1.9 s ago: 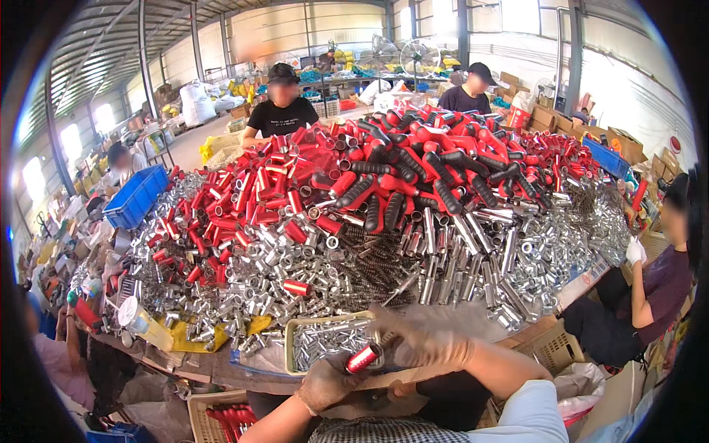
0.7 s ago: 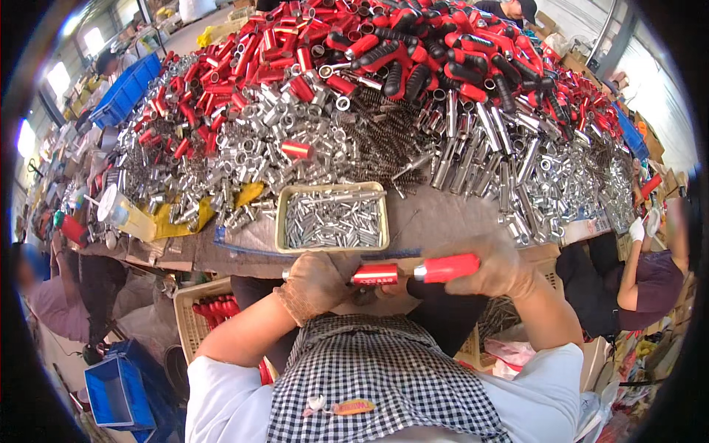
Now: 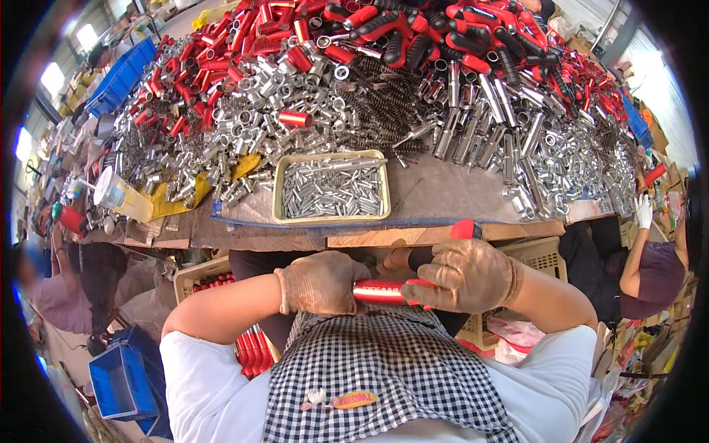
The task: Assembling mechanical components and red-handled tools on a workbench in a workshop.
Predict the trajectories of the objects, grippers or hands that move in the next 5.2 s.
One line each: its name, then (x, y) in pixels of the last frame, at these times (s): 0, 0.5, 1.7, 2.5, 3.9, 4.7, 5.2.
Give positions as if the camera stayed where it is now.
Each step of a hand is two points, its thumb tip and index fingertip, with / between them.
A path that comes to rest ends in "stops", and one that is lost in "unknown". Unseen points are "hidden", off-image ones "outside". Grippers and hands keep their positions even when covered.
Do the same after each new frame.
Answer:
steel tube with red sleeve: (350, 290) (331, 219) (337, 259) (333, 243) (346, 353) (309, 264) (315, 270)
red and black pistol-grip handle: (449, 271) (421, 288) (441, 242) (423, 265) hidden hidden hidden
left hand: (360, 314)/(365, 288) (336, 215)/(333, 205) (351, 294)/(353, 269) (344, 257)/(337, 237) (352, 382)/(367, 345) (329, 267)/(327, 248) (334, 273)/(326, 245)
right hand: (426, 293)/(411, 285) (414, 261)/(393, 261) (416, 267)/(403, 255) (403, 264)/(394, 257) (332, 283)/(313, 250) (354, 113)/(360, 118) (334, 260)/(312, 247)

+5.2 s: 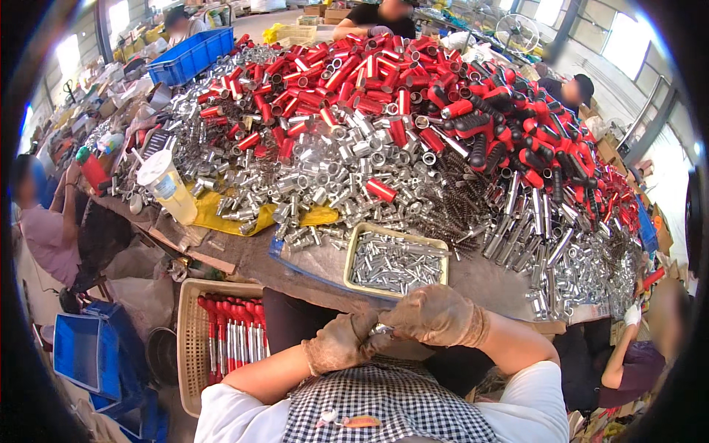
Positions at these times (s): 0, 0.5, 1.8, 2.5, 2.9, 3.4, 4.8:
left hand: (390, 341)/(385, 315) (384, 335)/(383, 306) (406, 359)/(410, 327) (383, 355)/(392, 329) (392, 354)/(391, 335) (391, 348)/(391, 330) (395, 353)/(399, 332)
right hand: (399, 333)/(385, 318) (414, 238)/(406, 224) (406, 353)/(381, 327) (412, 339)/(412, 312) (411, 353)/(397, 334) (411, 353)/(415, 315) (411, 343)/(405, 316)

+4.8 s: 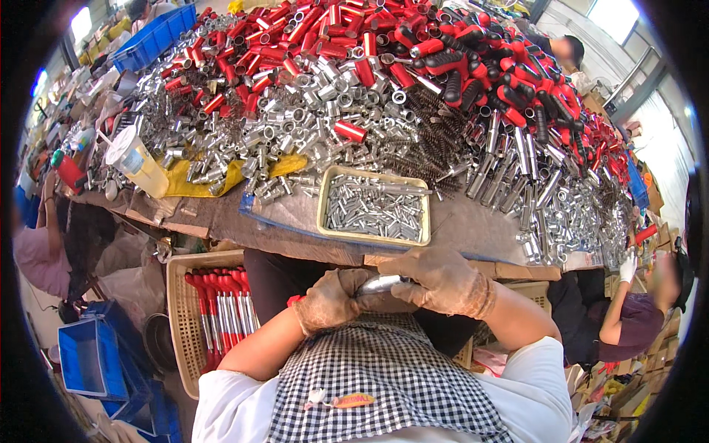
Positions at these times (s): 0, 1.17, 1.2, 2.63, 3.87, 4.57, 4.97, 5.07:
steel tube with red sleeve: (357, 289) (356, 287) (355, 287) (361, 294) (300, 293) hidden hidden hidden
red and black pistol-grip handle: (295, 301) (293, 302) (293, 302) (298, 302) (376, 294) (417, 313) (410, 313) (410, 313)
silver metal nozzle cap: (388, 284) (387, 277) (386, 277) (394, 285) (242, 300) hidden hidden hidden
left hand: (381, 302)/(384, 279) (377, 296)/(375, 277) (376, 295)/(375, 277) (384, 307)/(379, 287) (313, 302)/(317, 300) (405, 289)/(414, 292) (399, 294)/(408, 295) (400, 293)/(408, 293)
right hand: (395, 289)/(385, 259) (394, 294)/(387, 245) (397, 295)/(387, 244) (400, 292)/(392, 255) (389, 305)/(372, 292) (413, 303)/(410, 304) (406, 300)/(406, 298) (406, 301)/(406, 298)

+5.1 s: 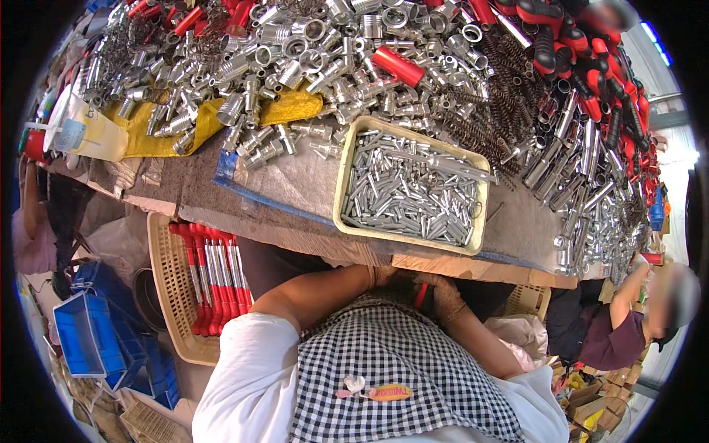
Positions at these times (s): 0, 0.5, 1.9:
red and black pistol-grip handle: (422, 292) (411, 284) (438, 310)
left hand: (415, 266)/(422, 265) (418, 273)/(424, 268) (358, 237)/(374, 232)
right hand: (421, 278)/(420, 273) (408, 265)/(410, 258) (434, 325)/(415, 305)

